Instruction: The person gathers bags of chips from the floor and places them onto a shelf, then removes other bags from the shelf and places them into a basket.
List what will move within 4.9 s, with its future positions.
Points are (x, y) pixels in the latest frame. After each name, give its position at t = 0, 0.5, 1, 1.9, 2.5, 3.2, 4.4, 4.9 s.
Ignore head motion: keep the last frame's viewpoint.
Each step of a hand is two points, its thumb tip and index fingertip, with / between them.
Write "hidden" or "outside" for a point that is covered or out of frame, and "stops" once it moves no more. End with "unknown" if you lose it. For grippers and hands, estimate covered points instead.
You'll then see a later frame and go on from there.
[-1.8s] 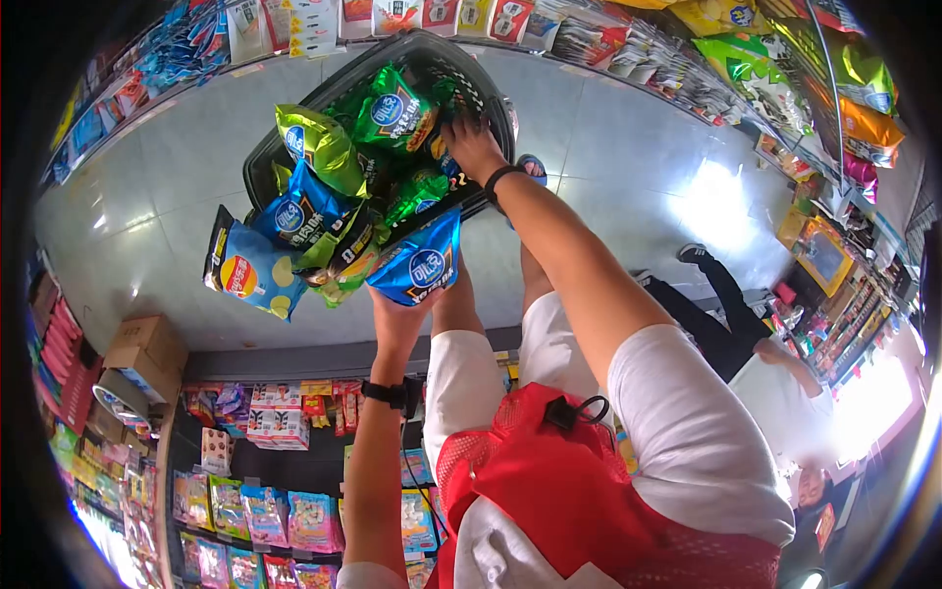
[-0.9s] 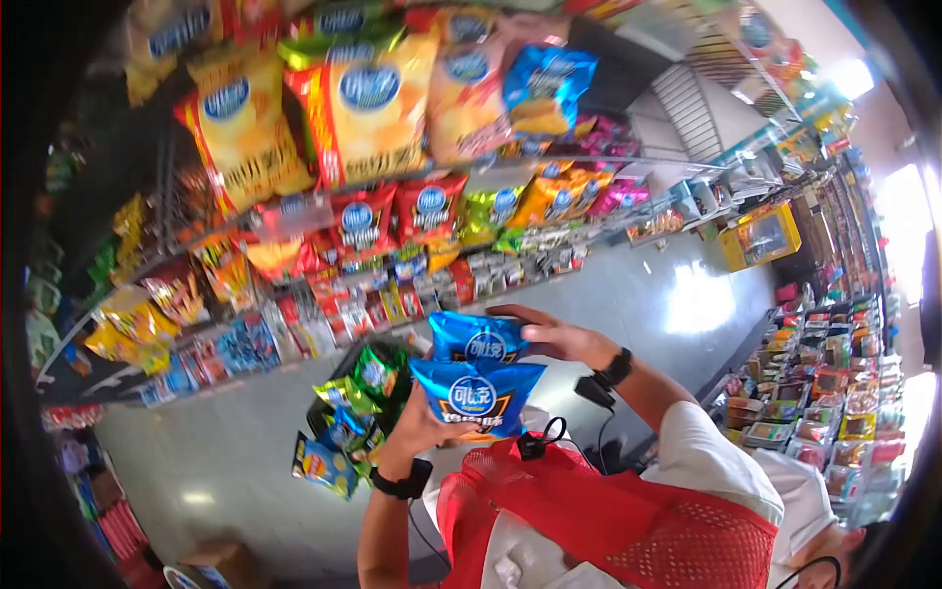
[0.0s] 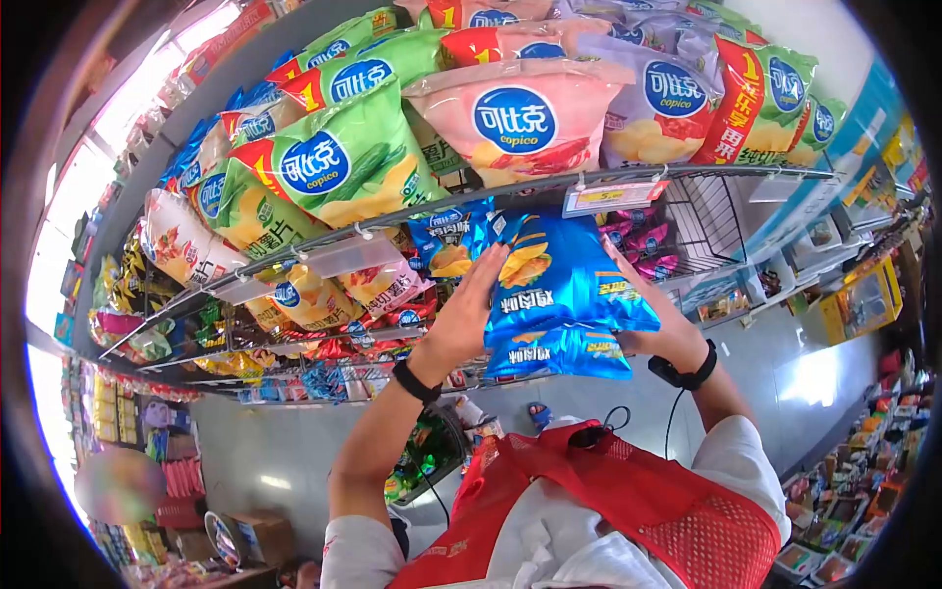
blue Copico chip bag: (559, 350) (484, 294) (452, 256) (451, 242) (450, 273) stops
blue Copico chip bag: (562, 280) (470, 236) (447, 215) (453, 213) stops
lime-green Copico chip bag: (379, 438) (379, 438) (379, 438) (379, 438) (379, 438) (379, 438) (413, 432) (419, 435)
left hand: (510, 332)/(501, 260) (485, 321)/(470, 263) (452, 276)/(425, 245) (447, 257)/(417, 223) (392, 339)/(375, 323) (418, 514)/(409, 512) (408, 438)/(396, 434) (414, 433)/(407, 426)
right hand: (605, 334)/(600, 262) (538, 296)/(516, 225) (489, 263)/(483, 214) (472, 265)/(477, 207) (485, 296)/(500, 249) (454, 437)/(456, 435) (412, 429)/(412, 423) (423, 431)/(421, 429)

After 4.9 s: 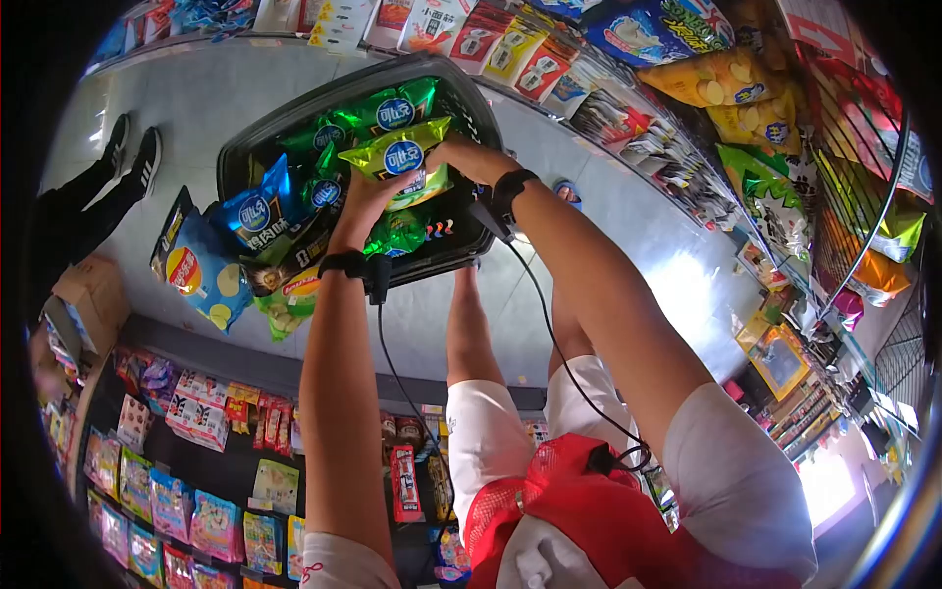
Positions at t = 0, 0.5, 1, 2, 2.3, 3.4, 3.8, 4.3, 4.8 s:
lime-green Copico chip bag: (400, 162) (458, 212) (457, 261) (383, 279) (384, 277) (541, 452) hidden hidden hidden
dark green Copico chip bag: (397, 231) (397, 231) (397, 231) (402, 198) (403, 179) (583, 283) hidden hidden hidden
left hand: (418, 174)/(395, 139) (465, 237)/(424, 188) (459, 274)/(469, 255) (379, 293)/(390, 285) (372, 295)/(385, 285) (524, 461)/(512, 388) unknown
right hand: (429, 168)/(419, 156) (491, 177)/(480, 171) (491, 226)/(479, 220) (422, 229)/(411, 218) (420, 178)/(430, 166) (649, 206)/(607, 196) unknown

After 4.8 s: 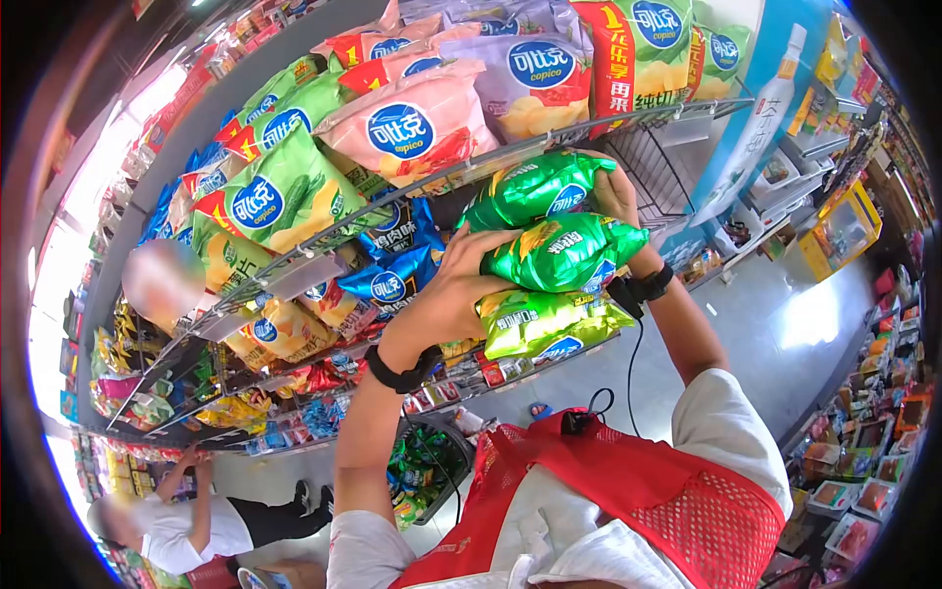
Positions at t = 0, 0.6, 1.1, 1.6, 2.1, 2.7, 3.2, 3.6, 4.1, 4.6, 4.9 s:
lime-green Copico chip bag: (552, 324) (508, 250) (504, 228) (487, 212) (507, 205) hidden hidden hidden hidden hidden hidden
dark green Copico chip bag: (567, 253) (515, 199) (517, 188) (518, 181) (540, 175) (570, 167) (484, 225) (473, 226) (449, 254) hidden hidden
dark green Copico chip bag: (537, 191) hidden hidden hidden hidden hidden hidden hidden (428, 208) hidden hidden
left hand: (501, 325)/(520, 288) (496, 268)/(486, 229) (486, 212)/(481, 199) (466, 181)/(451, 175) (462, 178)/(451, 178) (468, 179)/(464, 185) (478, 223)/(461, 216) (471, 243)/(460, 238) (418, 470)/(420, 467) (448, 536)/(438, 538) (385, 529)/(378, 532)
right hand: (593, 171)/(574, 154) (549, 247)/(529, 189) (531, 185)/(510, 169) (506, 155)/(512, 132) (527, 151)/(522, 140) (590, 145)/(584, 133) (492, 196)/(490, 188) (488, 217)/(494, 205) (442, 379)/(439, 378) (466, 454)/(467, 452) (404, 494)/(393, 479)

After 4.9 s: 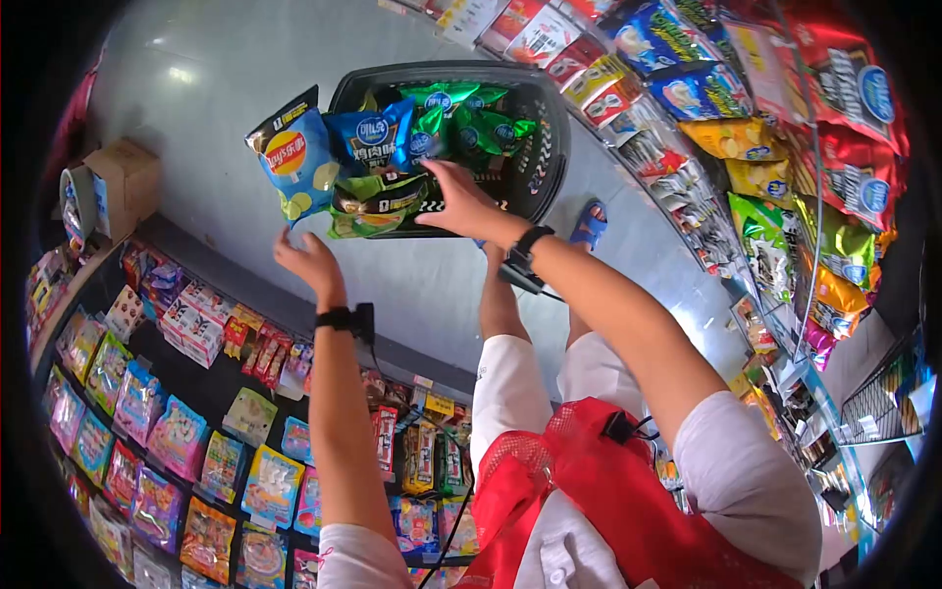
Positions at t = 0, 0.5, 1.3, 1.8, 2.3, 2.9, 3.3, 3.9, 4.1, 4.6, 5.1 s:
blue Lay's chip bag: (294, 156) (316, 154) (388, 199) (436, 321) (448, 373) (261, 216) (293, 177) (208, 288) (182, 317) (61, 257) hidden
green Lay's chip bag: (377, 203) (428, 187) (507, 176) (471, 260) (456, 296) (292, 138) (304, 132) (217, 201) (173, 208) (67, 165) hidden
green Lay's chip bag: hidden hidden (309, 167) (309, 167) (309, 167) (291, 160) (280, 156) (201, 219) (166, 224) (76, 168) hidden
left hand: (309, 233)/(288, 229) (312, 176)/(288, 170) (376, 235)/(351, 199) (430, 354)/(429, 311) (423, 380)/(426, 355) (245, 220)/(259, 204) (267, 181)/(282, 165) (171, 298)/(197, 260) (152, 316)/(179, 269) (48, 249)/(72, 218) unknown
right hand: (424, 219)/(427, 165) (465, 194)/(471, 179) (523, 196)/(537, 187) (484, 288)/(484, 256) (476, 344)/(464, 331) (254, 224)/(272, 185) (291, 152)/(309, 150) (203, 276)/(211, 252) (148, 338)/(159, 298) unknown

